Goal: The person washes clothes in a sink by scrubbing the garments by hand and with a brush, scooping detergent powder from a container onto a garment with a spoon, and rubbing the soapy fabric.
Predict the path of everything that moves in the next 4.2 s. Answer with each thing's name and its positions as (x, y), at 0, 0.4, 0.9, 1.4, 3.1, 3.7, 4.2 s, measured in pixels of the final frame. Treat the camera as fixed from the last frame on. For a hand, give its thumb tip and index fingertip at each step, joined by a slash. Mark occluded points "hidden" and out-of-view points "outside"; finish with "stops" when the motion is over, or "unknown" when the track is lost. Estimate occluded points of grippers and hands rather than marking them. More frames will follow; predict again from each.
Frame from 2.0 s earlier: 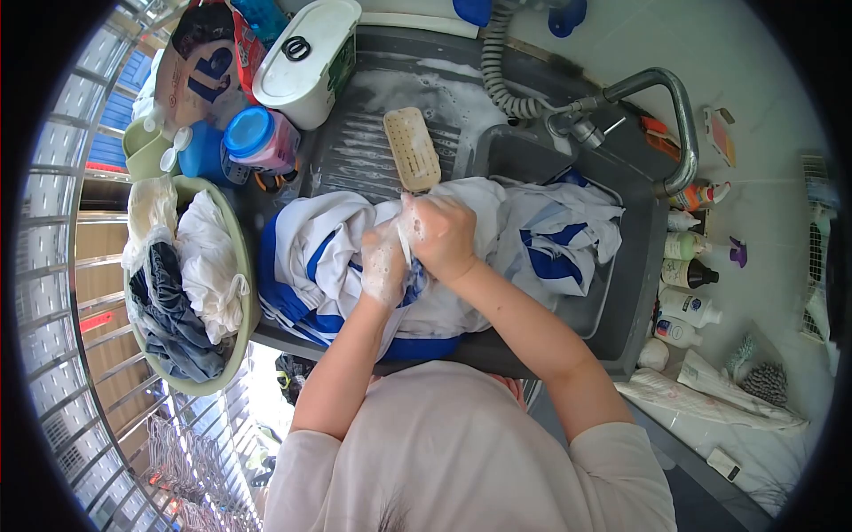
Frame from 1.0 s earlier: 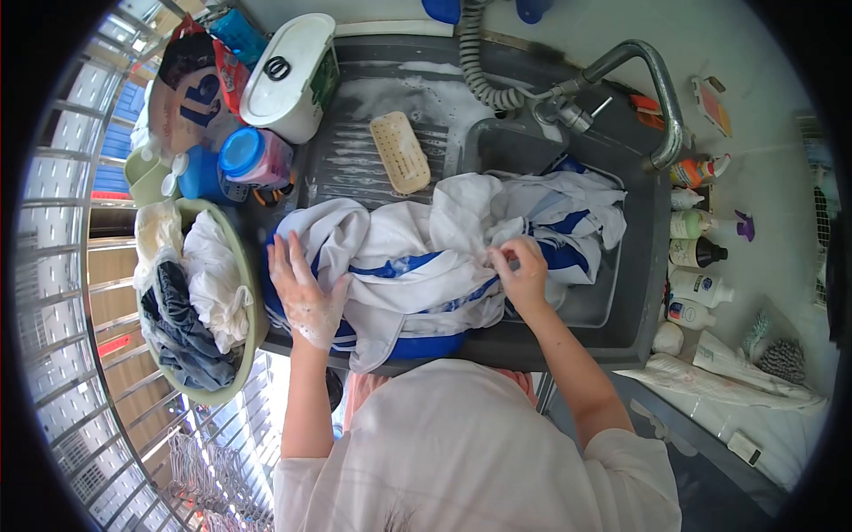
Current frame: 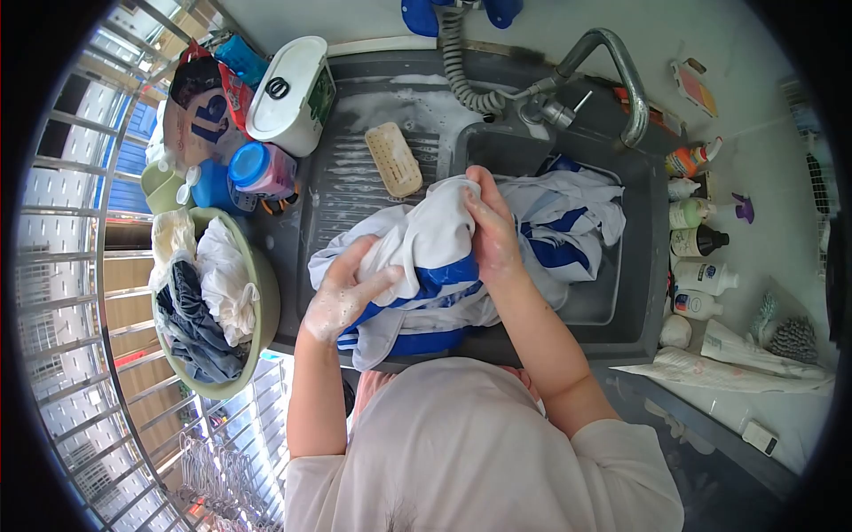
left hand: (406, 276)/(401, 251) (402, 258)/(392, 237) (405, 256)/(411, 261) (415, 235)/(424, 241) (406, 223)/(403, 212) (390, 206)/(417, 203) (373, 202)/(412, 194)
right hand: (468, 185)/(462, 179) (448, 234)/(444, 210) (429, 236)/(436, 236) (437, 239)/(435, 222) (384, 233)/(395, 235) (402, 212)/(417, 228) (485, 183)/(473, 210)

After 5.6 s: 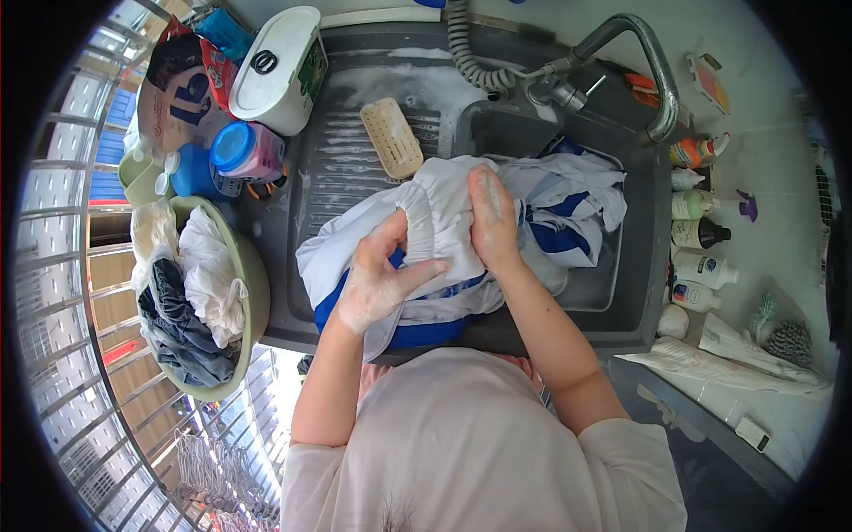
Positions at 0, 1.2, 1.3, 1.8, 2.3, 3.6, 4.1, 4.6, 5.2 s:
white and blue jacket: (413, 253) (429, 249) (429, 245) (438, 246) (406, 256) hidden (381, 265) (377, 270) (374, 270)
white garment with blue striped panels: (566, 210) (557, 216) (558, 215) (541, 218) (569, 214) (561, 207) stops
round blue jar lid: (232, 146) (232, 146) (232, 146) (232, 146) (232, 146) (206, 148) (256, 51) (265, 52) (265, 52)
left hand: (442, 266)/(435, 213) (361, 238)/(357, 229) stops
right hand: (477, 170)/(461, 186) (563, 254)/(584, 249) (562, 257)/(582, 252) (536, 269)/(540, 268) (536, 247)/(532, 218) (238, 146)/(189, 143) (259, 75)/(257, 31) (234, 139)/(237, 138) (220, 132)/(225, 131)

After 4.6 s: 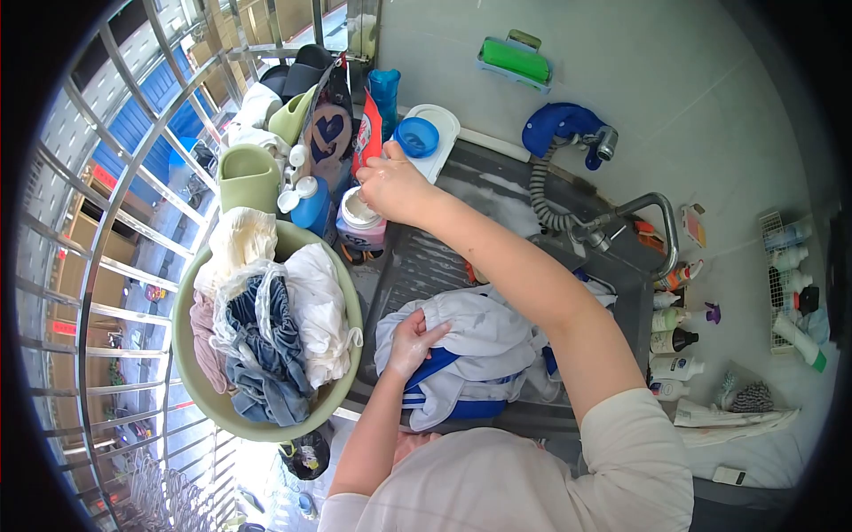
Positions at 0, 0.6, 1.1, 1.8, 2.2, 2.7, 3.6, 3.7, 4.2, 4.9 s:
white and blue jacket: (461, 350) (459, 350) (463, 349) (467, 356) (465, 353) (461, 353) (496, 339) (497, 339) (492, 344) (497, 337)
small white plastic spoon: hidden (369, 195) (431, 235) (467, 313) (475, 283) (367, 204) hidden hidden hidden hidden
left hand: (448, 326)/(444, 314) (449, 327)/(444, 314) (449, 332)/(446, 311) (456, 355)/(452, 309) (450, 351)/(445, 306) (431, 354)/(426, 313) (468, 289)/(490, 295) (461, 281)/(485, 294) (458, 290)/(472, 292) (444, 285)/(462, 286)
right hand: (372, 200)/(375, 200) (375, 188)/(378, 190) (457, 224)/(456, 228) (488, 314)/(491, 311) (496, 279)/(501, 276) (377, 197)/(380, 196) (512, 282)/(509, 294) (503, 309)/(504, 313) (475, 296)/(495, 303) (459, 297)/(471, 307)

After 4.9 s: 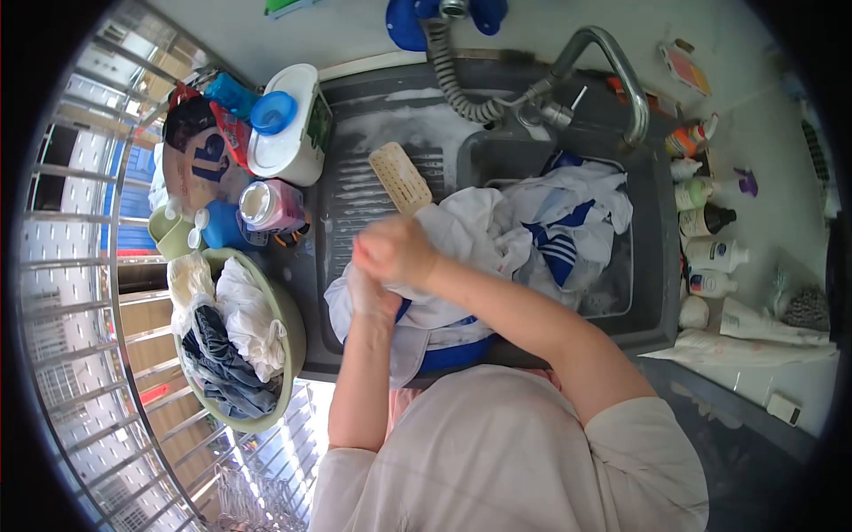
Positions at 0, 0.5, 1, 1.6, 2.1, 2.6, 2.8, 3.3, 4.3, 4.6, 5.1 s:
white and blue jacket: (433, 279) (444, 272) (445, 269) (439, 268) (441, 273) (443, 270) (444, 267) (445, 269) (427, 278) (418, 287) (416, 292)
left hand: (355, 241)/(379, 233) (357, 237)/(373, 227) (351, 251)/(371, 233) (370, 241)/(385, 232) (369, 243)/(385, 237) (380, 238)/(395, 233) (375, 260)/(389, 242) (372, 259)/(385, 249) (313, 275)/(344, 236) (305, 290)/(320, 263) (324, 294)/(335, 269)
right hand: (360, 254)/(380, 259) (365, 238)/(382, 246) (351, 256)/(362, 257) (368, 269)/(382, 271) (381, 234)/(391, 241) (380, 241)/(390, 239) (383, 254)/(398, 255) (384, 253)/(396, 250) (423, 270)/(420, 245) (457, 270)/(456, 257) (416, 271)/(422, 251)

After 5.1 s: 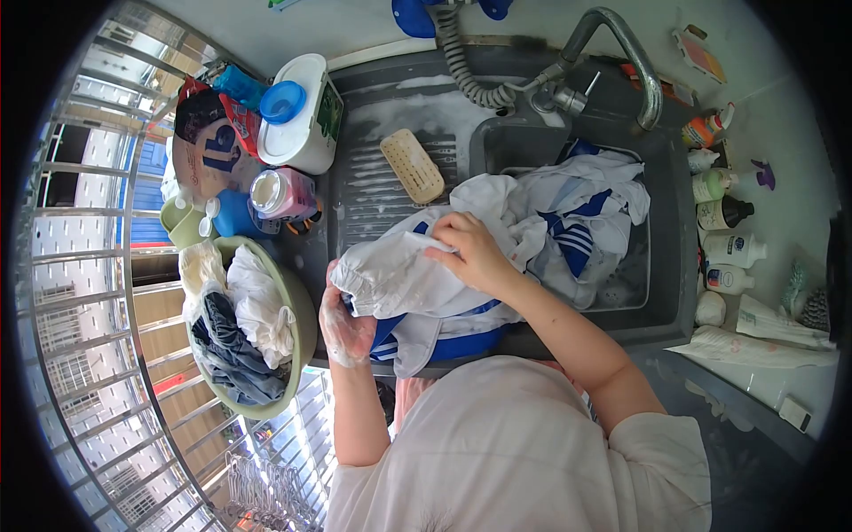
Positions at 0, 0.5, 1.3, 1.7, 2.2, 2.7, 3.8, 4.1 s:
left hand: (333, 280)/(345, 255) (356, 265)/(389, 261) (389, 229)/(401, 229) (386, 229)/(399, 233) (384, 222)/(402, 222) (386, 220)/(403, 217) stops
right hand: (427, 257)/(433, 238) (416, 241)/(421, 225) (380, 276)/(398, 284) (379, 248)/(399, 258) (386, 233)/(406, 249) (386, 220)/(405, 232) (387, 225)/(405, 237) (387, 199)/(405, 209)

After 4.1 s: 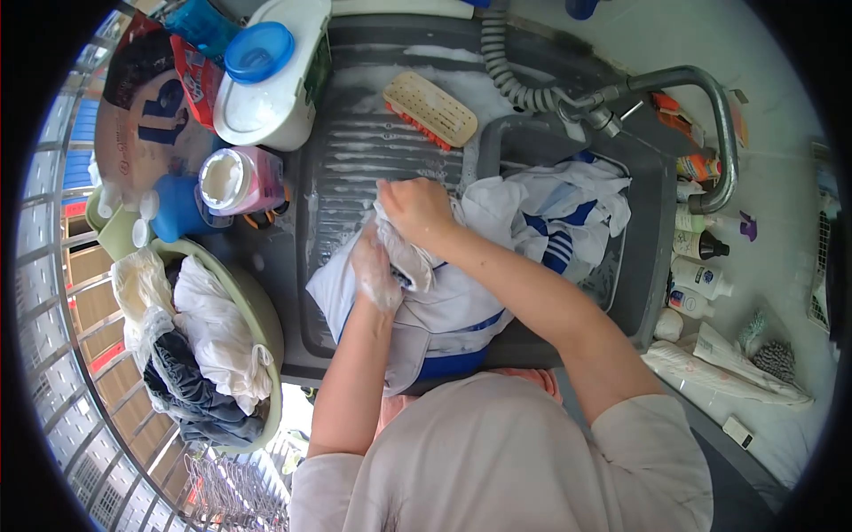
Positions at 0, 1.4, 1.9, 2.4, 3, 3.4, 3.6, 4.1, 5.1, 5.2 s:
white and blue jacket: (415, 286) (435, 301) (438, 290) (430, 279) (423, 286) (424, 290) (422, 293) (435, 310) (454, 302) (449, 297)
left hand: (373, 220)/(395, 210) (354, 332)/(328, 304) (323, 266)/(369, 244) (358, 231)/(387, 217) (376, 220)/(393, 213) (369, 216)/(383, 220) (372, 216)/(391, 222) (369, 243)/(393, 223) (391, 249)/(425, 253) (410, 250)/(429, 242)
right hand: (378, 195)/(398, 208) (438, 265)/(433, 250) (444, 211)/(440, 211) (379, 274)/(392, 274) (369, 220)/(383, 228) (371, 268)/(386, 268) (374, 277)/(389, 274) (426, 273)/(430, 236) (409, 282)/(432, 287) (410, 271)/(430, 273)

